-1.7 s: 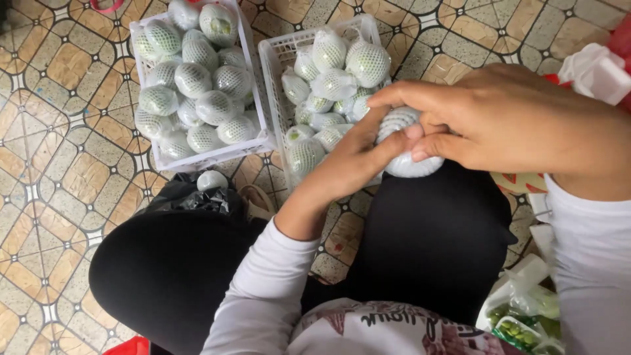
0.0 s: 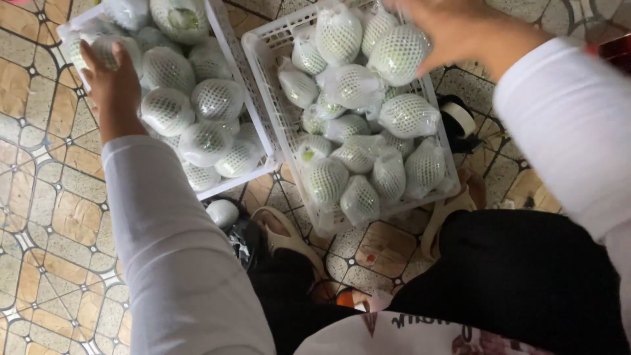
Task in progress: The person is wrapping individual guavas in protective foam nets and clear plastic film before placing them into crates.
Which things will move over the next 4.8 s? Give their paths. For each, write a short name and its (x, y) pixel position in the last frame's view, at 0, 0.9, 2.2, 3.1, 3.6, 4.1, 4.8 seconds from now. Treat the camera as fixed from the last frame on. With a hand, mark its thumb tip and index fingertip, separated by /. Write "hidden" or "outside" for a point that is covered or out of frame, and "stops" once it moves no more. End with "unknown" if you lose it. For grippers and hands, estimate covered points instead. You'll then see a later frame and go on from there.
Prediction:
large guava in white foam net and clear film: (399, 53) outside (399, 243) (362, 254) (317, 207) (316, 171) (500, 261)
left hand: (114, 44)/(78, 42) outside/(270, 3) (332, 278)/(360, 154) (334, 300)/(290, 171) (279, 260)/(284, 148) (266, 260)/(283, 145) (562, 336)/(494, 219)
right hand: (423, 78)/(388, 2) (412, 7)/outside outside (540, 306)/(538, 330) (595, 205)/outside (526, 320)/(585, 214) (489, 240)/(481, 242)

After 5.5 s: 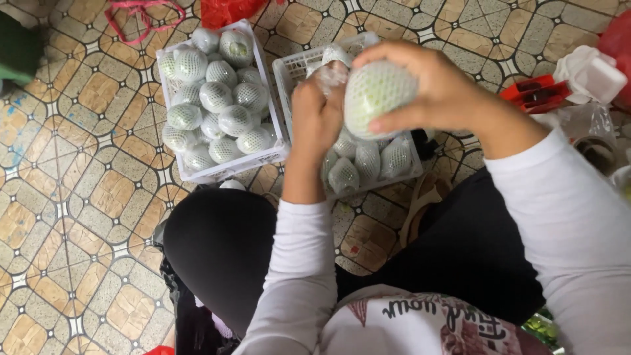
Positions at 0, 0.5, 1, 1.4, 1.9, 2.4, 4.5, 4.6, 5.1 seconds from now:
large guava in white foam net and clear film: (381, 100) (386, 70) (395, 62) (411, 63) (419, 88) (403, 103) (383, 103) (371, 94) (356, 84)
left hand: (341, 75)/(348, 90) (343, 79)/(358, 97) (350, 79)/(362, 93) (360, 85)/(374, 99) (402, 121)/(364, 66) (394, 108)/(390, 72) (378, 96)/(360, 80) (367, 91)/(355, 77) (352, 79)/(342, 76)
right hand: (380, 123)/(358, 66) (409, 92)/(377, 20) (428, 60)/(379, 36) (438, 74)/(406, 40) (424, 49)/(397, 59) (389, 84)/(386, 53) (482, 113)/(466, 104) (459, 123)/(451, 123) (431, 143)/(431, 154)

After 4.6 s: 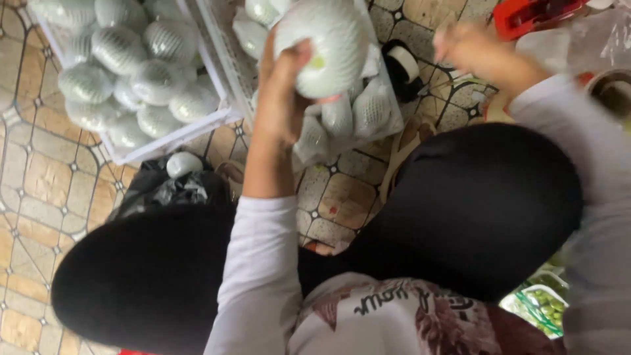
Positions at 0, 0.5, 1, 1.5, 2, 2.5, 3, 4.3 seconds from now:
large guava in white foam net and clear film: (320, 46) (300, 25) (309, 30) (307, 32) (318, 36) (285, 58) (282, 127) (314, 68)
left hand: (308, 51)/(297, 15) (289, 24)/(281, 11) (302, 29)/(292, 10) (296, 31)/(294, 21) (305, 37)/(300, 15) (285, 78)/(240, 6) (289, 139)/(252, 43) (312, 159)/(189, 1)
right hand: (447, 53)/(438, 53) (413, 79)/(413, 92) (428, 82)/(427, 88) (426, 94)/(423, 96) (441, 104)/(448, 109) (370, 58)/(326, 8) (305, 150)/(201, 72) (362, 129)/outside

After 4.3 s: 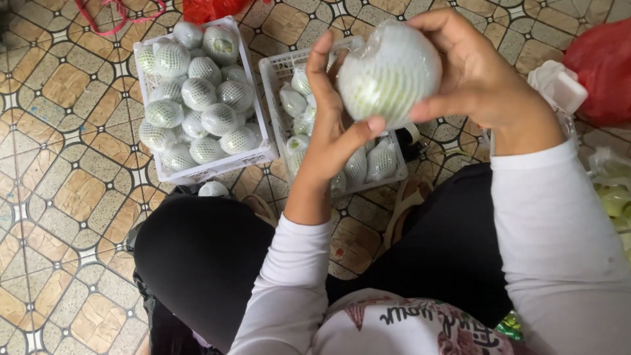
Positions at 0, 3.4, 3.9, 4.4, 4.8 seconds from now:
large guava in white foam net and clear film: (388, 77) (386, 101) (383, 102) (379, 98) (393, 121)
left hand: (383, 124)/(330, 40) (399, 118)/(375, 68) (400, 123)/(370, 66) (400, 124)/(366, 69) (415, 137)/(390, 84)
right hand: (410, 115)/(401, 35) (421, 97)/(421, 66) (435, 80)/(455, 54) (445, 119)/(443, 53) (388, 95)/(388, 101)

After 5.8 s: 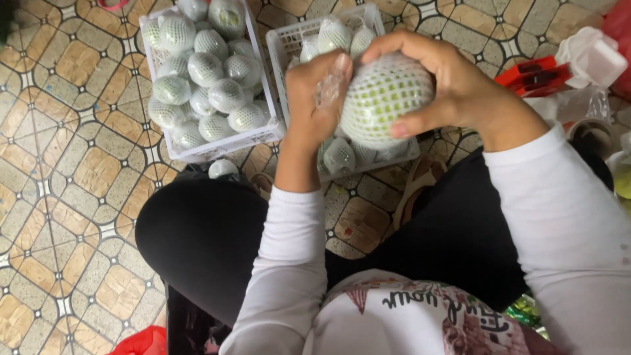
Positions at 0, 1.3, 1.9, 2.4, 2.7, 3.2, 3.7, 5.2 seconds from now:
large guava in white foam net and clear film: (386, 101) (418, 70) (420, 64) (412, 75) (420, 64) (414, 70) (350, 45) (339, 55)
left hand: (343, 64)/(348, 89) (372, 72)/(385, 72) (373, 92)/(387, 88) (366, 87)/(353, 91) (383, 86)/(383, 75) (389, 92)/(378, 52) (316, 61)/(367, 28) (339, 42)/(377, 40)
right hand: (398, 130)/(366, 66) outside/(392, 34) (442, 9)/(406, 47) (423, 24)/(393, 59) (432, 12)/(403, 44) (438, 12)/(402, 38) (478, 67)/(469, 71) (431, 142)/(432, 150)

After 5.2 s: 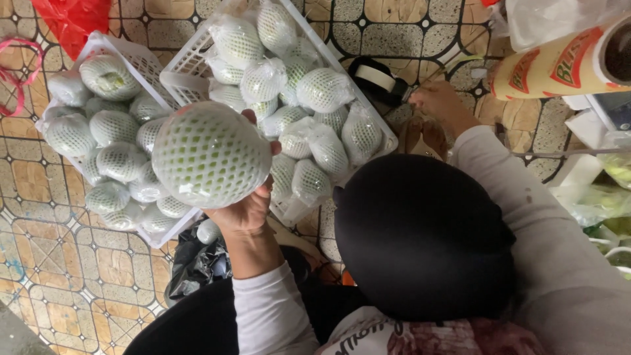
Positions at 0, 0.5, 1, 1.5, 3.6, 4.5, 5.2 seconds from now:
large guava in white foam net and clear film: (212, 155) (206, 161) (286, 192) (308, 346) (126, 87) (119, 86) outside
guava in white foam net and loose film: (323, 90) (323, 90) (323, 90) (323, 90) (323, 90) (313, 100) (100, 266)
left hand: (199, 144)/(254, 91) (200, 146)/(248, 97) (258, 221)/(261, 138) outside/(290, 246) (164, 95)/(138, 64) (142, 77)/(96, 71) (13, 332)/(53, 205)
right hand: (410, 96)/(415, 105) (426, 104)/(432, 116) (387, 133)/(374, 125) (422, 348)/(295, 257) unknown

